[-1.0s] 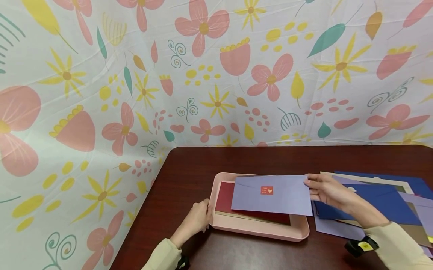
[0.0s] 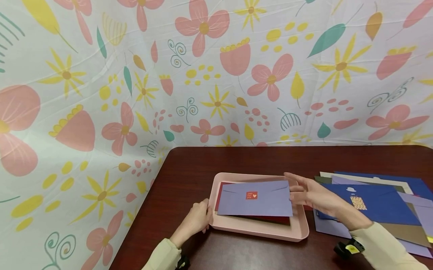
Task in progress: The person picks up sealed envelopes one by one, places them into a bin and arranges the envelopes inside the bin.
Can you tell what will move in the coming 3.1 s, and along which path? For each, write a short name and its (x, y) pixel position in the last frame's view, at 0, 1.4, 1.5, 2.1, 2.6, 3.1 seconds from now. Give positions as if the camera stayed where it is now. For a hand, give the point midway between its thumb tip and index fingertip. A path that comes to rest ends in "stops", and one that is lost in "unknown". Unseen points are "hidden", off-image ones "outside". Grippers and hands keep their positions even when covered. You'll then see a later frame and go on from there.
right hand: (294, 185) (330, 175) (341, 179) unknown

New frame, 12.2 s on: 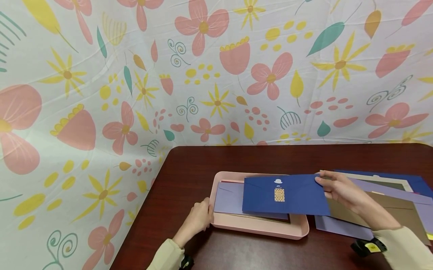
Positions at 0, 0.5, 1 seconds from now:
dark blue envelope with patterned sticker: (285, 195) (273, 196) (262, 196)
right hand: (322, 177) (310, 180) (300, 182)

